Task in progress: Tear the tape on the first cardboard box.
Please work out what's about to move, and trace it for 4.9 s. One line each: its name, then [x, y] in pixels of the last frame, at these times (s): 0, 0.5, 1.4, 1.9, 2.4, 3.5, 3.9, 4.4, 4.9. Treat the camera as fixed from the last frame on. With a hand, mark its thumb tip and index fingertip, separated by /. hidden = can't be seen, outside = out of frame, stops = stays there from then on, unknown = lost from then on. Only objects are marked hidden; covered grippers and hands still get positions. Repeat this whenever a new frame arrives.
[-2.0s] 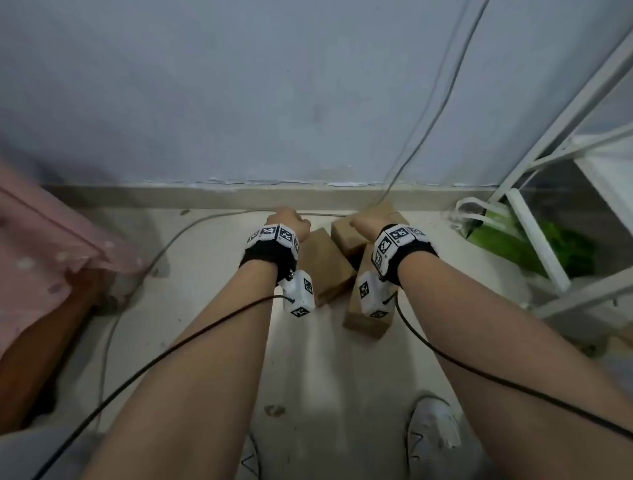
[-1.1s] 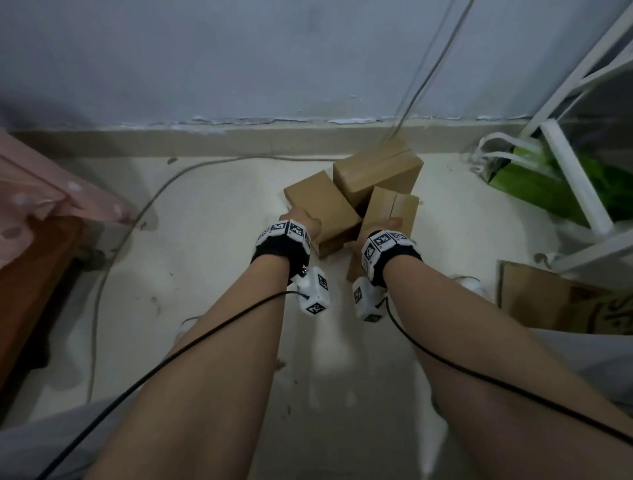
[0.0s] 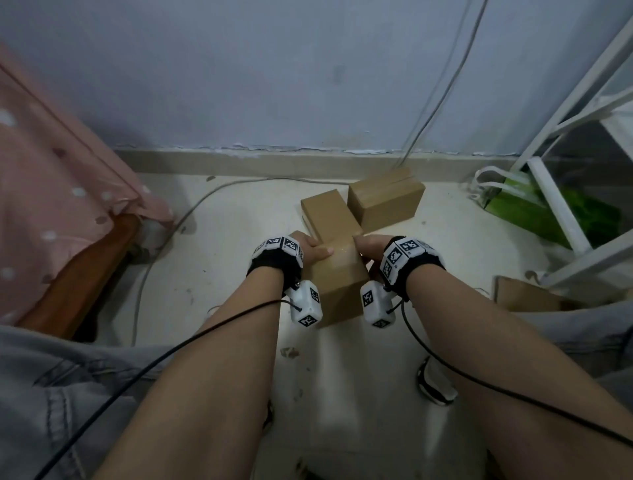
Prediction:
left hand: [333, 248]/[320, 248] [332, 261]/[319, 252] [327, 259]/[314, 254] stops
right hand: [350, 233]/[362, 255] [365, 251]/[367, 255] [335, 263]/[348, 256] [336, 259]/[348, 257] [338, 260]/[349, 257] [328, 259]/[347, 255] [332, 256]/[347, 256] [336, 254]/[344, 253] [338, 250]/[348, 252]

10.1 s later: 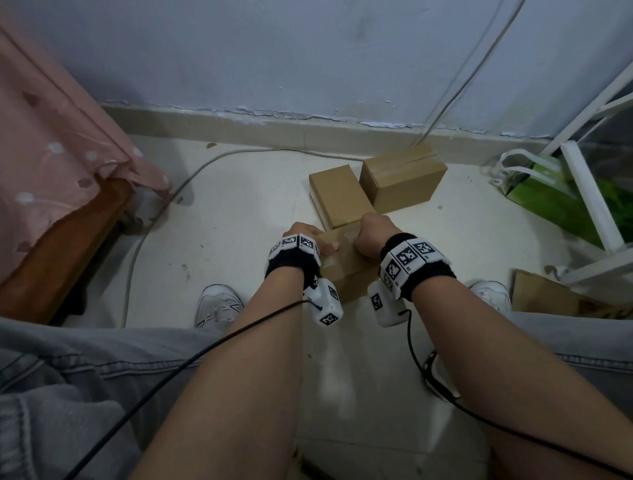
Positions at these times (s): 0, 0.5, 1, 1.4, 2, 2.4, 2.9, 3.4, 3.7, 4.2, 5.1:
strip of clear packing tape: hidden hidden hidden hidden hidden hidden [344, 237] [369, 225] [373, 227] [379, 240] [392, 229]
left hand: [339, 243]/[317, 235] [340, 244]/[320, 236] [339, 243]/[319, 235] [339, 243]/[320, 236] [339, 244]/[320, 236] [340, 244]/[321, 238] [337, 245]/[322, 238] [341, 244]/[322, 238] [344, 248]/[326, 244] [334, 244]/[324, 231] [338, 271]/[326, 224]
right hand: [361, 237]/[364, 240] [353, 235]/[354, 235] [368, 226]/[362, 221] [351, 245]/[355, 237] [361, 228]/[348, 233] [361, 231]/[351, 239] [351, 240]/[357, 234] [372, 230]/[373, 231] [381, 225]/[386, 230] [381, 235]/[381, 237] [407, 222]/[395, 225]

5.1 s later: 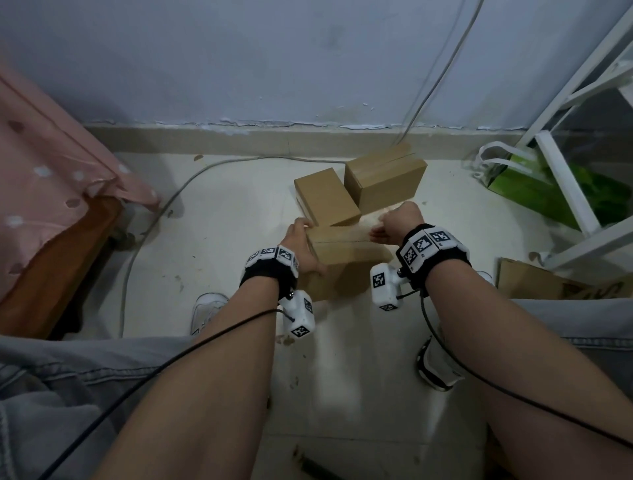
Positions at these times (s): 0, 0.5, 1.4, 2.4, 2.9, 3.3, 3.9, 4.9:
small brown cardboard box: [342, 258] [336, 260] [340, 271] [332, 263] [328, 259] [328, 262] [324, 266] [319, 270]
strip of clear packing tape: [374, 227] [352, 221] [352, 251] [342, 241] [355, 239] hidden hidden hidden
left hand: [325, 272]/[311, 226] [313, 281]/[300, 238] [317, 287]/[311, 245] [333, 284]/[318, 230] [322, 275]/[305, 228] [330, 266]/[303, 220] [333, 260]/[295, 227] [342, 260]/[290, 245]
right hand: [387, 219]/[377, 223] [366, 207]/[358, 201] [350, 255]/[358, 252] [348, 229]/[343, 233] [368, 204]/[366, 205] [353, 218]/[373, 206] [362, 237]/[366, 238] [359, 282]/[362, 284]

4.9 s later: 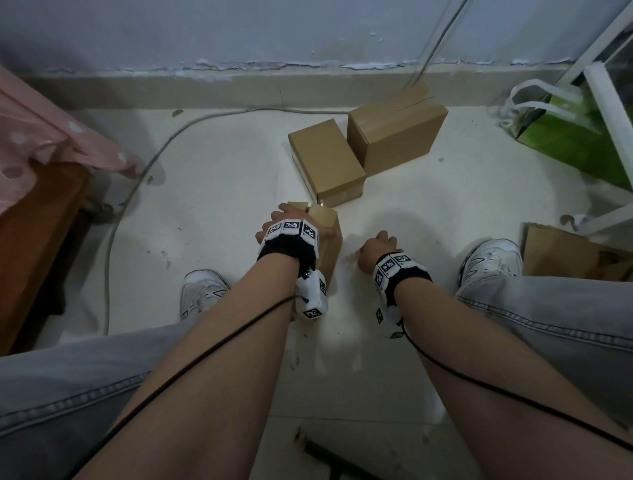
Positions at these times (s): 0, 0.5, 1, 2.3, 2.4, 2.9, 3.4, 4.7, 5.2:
small brown cardboard box: [318, 242] [328, 249] [317, 225] [301, 231] [301, 231] [302, 231] [310, 245] stops
left hand: [344, 232]/[285, 215] [334, 230]/[290, 198] [318, 230]/[273, 192] [295, 223]/[260, 212] [295, 223]/[260, 212] [297, 225]/[261, 213] [307, 241]/[276, 263] [299, 249]/[278, 263] [315, 243]/[282, 261]
right hand: [365, 255]/[368, 256] [358, 196]/[360, 204] [339, 211]/[349, 183] [293, 224]/[310, 223] [292, 223]/[308, 221] [310, 204]/[302, 203] [301, 212]/[303, 209] [303, 238]/[306, 211] [323, 207]/[321, 202]

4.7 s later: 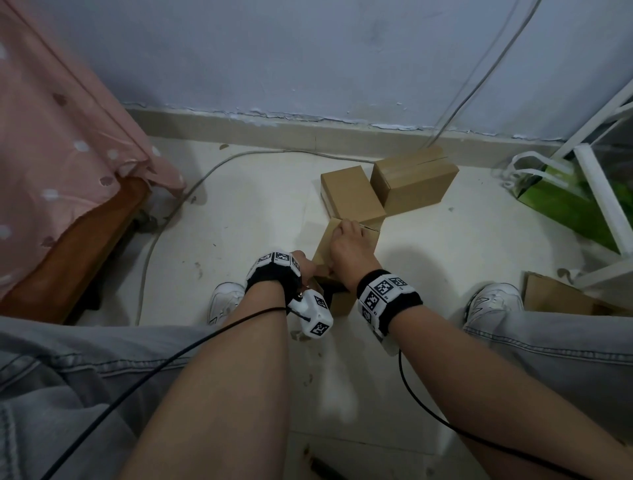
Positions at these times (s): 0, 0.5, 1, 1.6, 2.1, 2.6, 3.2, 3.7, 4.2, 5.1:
small brown cardboard box: [341, 266] [341, 265] [342, 267] [342, 265] [343, 264] [345, 264] [352, 257] [359, 244] [350, 259] [350, 255]
strip of clear packing tape: hidden hidden hidden hidden [351, 231] [359, 230] [362, 224] [358, 209] [356, 226] [360, 231]
left hand: [327, 270]/[308, 280] [345, 265]/[310, 280] [318, 268]/[306, 275] [341, 265]/[308, 279] [336, 264]/[307, 278] [336, 264]/[309, 275] [356, 266]/[326, 234] [344, 262]/[334, 212] [335, 283]/[322, 224] [324, 277]/[313, 230]
right hand: [332, 261]/[337, 237] [353, 236]/[351, 232] [333, 247]/[327, 241] [346, 249]/[349, 232] [361, 225]/[358, 232] [364, 227]/[365, 216] [376, 213]/[370, 218] [377, 197]/[372, 190] [356, 206]/[356, 220] [360, 223]/[372, 209]

